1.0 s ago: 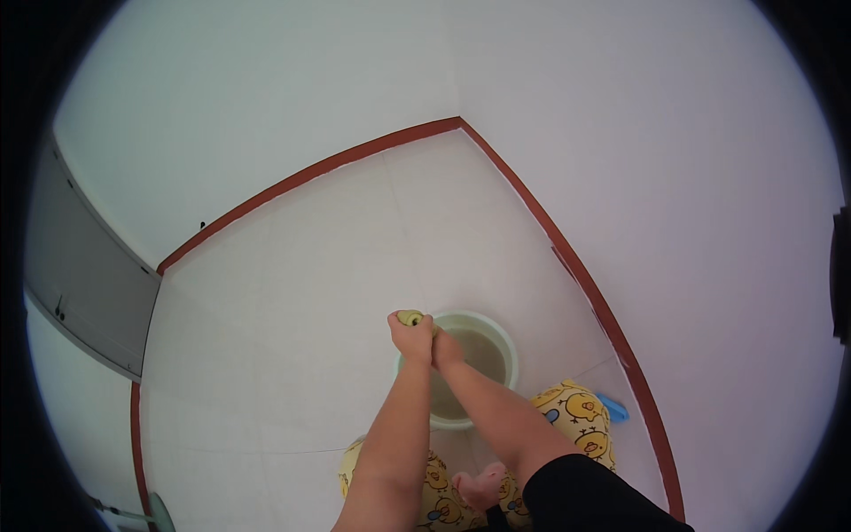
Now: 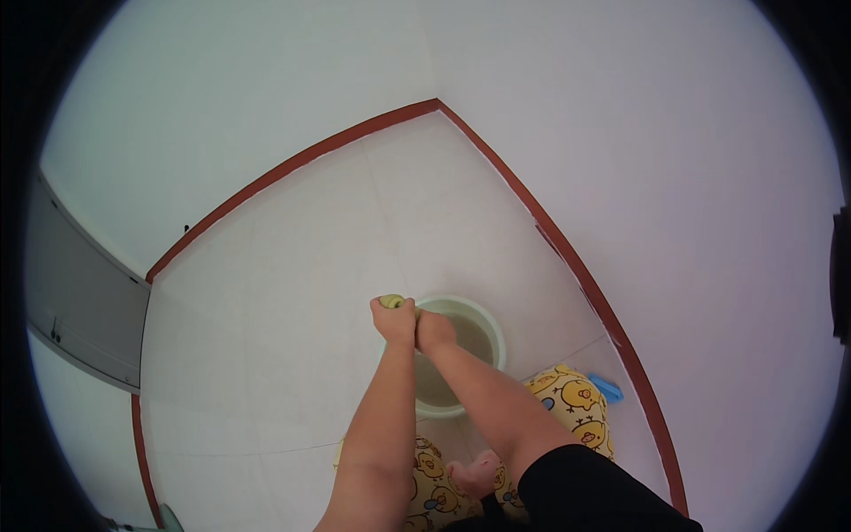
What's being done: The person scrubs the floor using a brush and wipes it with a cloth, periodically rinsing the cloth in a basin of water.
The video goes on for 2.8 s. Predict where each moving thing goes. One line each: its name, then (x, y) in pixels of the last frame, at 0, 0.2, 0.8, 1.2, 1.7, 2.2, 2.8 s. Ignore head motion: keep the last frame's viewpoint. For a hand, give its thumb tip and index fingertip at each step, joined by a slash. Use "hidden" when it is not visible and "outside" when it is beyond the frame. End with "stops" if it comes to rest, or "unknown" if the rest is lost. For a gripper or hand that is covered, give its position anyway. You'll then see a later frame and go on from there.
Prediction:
yellow-green cloth: (395, 303) (394, 303) (397, 303) (396, 304) (396, 304) (400, 306) (395, 325)
left hand: (407, 300)/(385, 298) (406, 301)/(385, 298) (409, 303)/(388, 299) (408, 304)/(388, 298) (407, 306)/(389, 298) (410, 310)/(391, 299) (358, 303)/(392, 313)

